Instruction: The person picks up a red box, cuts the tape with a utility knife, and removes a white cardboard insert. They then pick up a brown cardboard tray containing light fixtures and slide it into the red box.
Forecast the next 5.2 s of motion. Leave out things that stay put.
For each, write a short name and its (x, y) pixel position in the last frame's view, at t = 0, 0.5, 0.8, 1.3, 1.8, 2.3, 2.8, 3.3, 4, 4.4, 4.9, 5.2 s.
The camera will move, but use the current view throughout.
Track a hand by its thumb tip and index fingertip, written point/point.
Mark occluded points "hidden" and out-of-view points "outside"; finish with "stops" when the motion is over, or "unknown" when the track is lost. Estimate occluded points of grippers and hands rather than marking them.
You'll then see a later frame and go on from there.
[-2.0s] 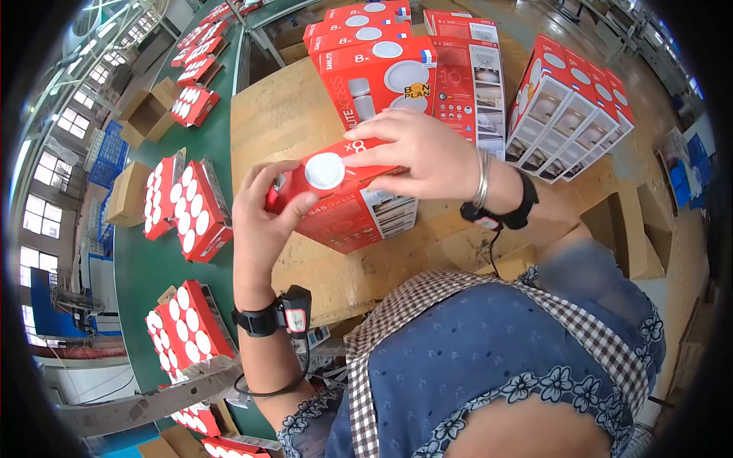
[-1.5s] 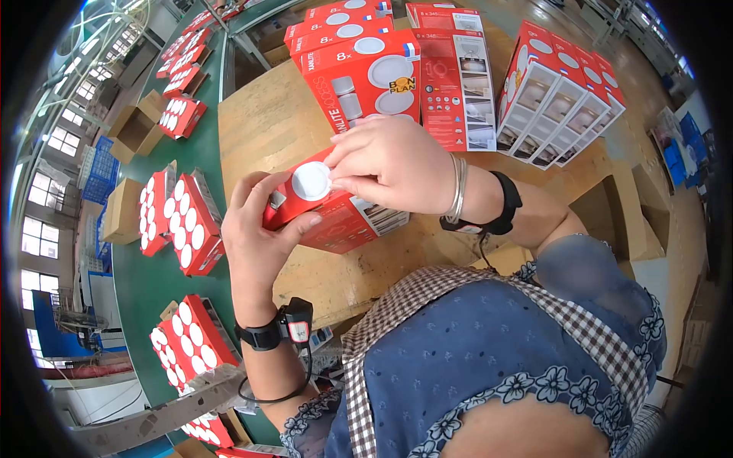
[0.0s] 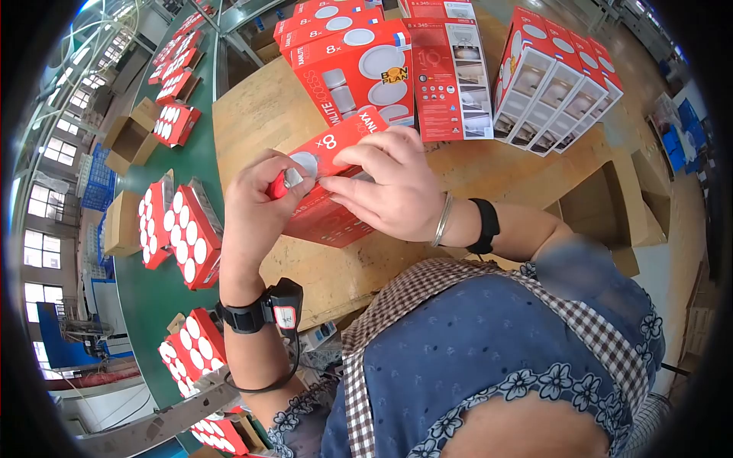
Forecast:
red product box: (330, 200) (328, 199) (328, 192) (318, 181) (324, 186) (326, 184) (312, 178) (329, 168) (325, 166) (311, 173) (299, 178) (309, 162)
red utility knife: (283, 182) (284, 171) (282, 161) (271, 146) (263, 144) (269, 156) (252, 136) (336, 233) (260, 198) (240, 202) (229, 167) (252, 172)
left hand: (308, 185)/(297, 180) (308, 173)/(291, 164) (301, 161)/(289, 159) (292, 150)/(280, 150) (282, 147)/(274, 148) (303, 165)/(292, 128) (266, 136)/(272, 121) (312, 212)/(330, 187) (274, 194)/(252, 185) (242, 200)/(243, 163) (232, 173)/(215, 173) (246, 170)/(239, 164)
right hand: (346, 192)/(335, 186) (336, 194)/(340, 182) (349, 198)/(351, 187) (337, 196)/(335, 192) (323, 161)/(324, 153) (340, 172)/(339, 169) (334, 170)/(335, 160) (338, 159)/(322, 135) (363, 114)/(362, 88) (324, 159)/(301, 132) (319, 172)/(300, 145) (317, 194)/(320, 190)

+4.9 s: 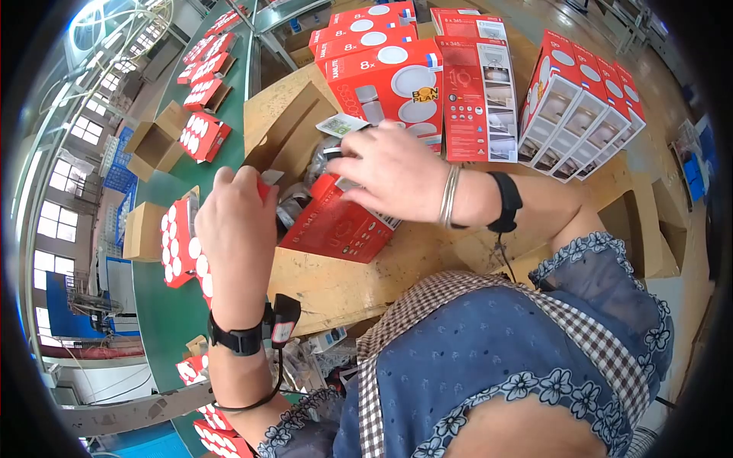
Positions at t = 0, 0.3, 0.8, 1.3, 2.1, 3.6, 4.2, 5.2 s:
red product box: (332, 200) (342, 185) (372, 200) (440, 235) (443, 232) (446, 223) (460, 214) (485, 194)
red utility knife: (266, 184) (287, 190) (277, 259) (328, 243) (364, 254) (369, 253) (287, 262) (263, 254)
white cardboard insert: hidden hidden hidden hidden hidden hidden (358, 236) (315, 219)
brown cardboard tray of light fixtures: hidden hidden hidden hidden hidden (384, 241) (348, 245) (346, 221)
left hand: (268, 190)/(252, 189) (282, 188)/(275, 182) (282, 246)/(279, 229) (346, 237)/(343, 241) (376, 252)/(368, 261) (381, 250)/(376, 254) (299, 258)/(295, 265) (272, 242)/(272, 243)
right hand: (351, 195)/(334, 169) (347, 217)/(351, 213) (451, 240)/(446, 177) (510, 200)/(501, 180) (479, 181)/(487, 160) (391, 233)/(386, 188) (409, 222)/(401, 179) (451, 247)/(447, 240)

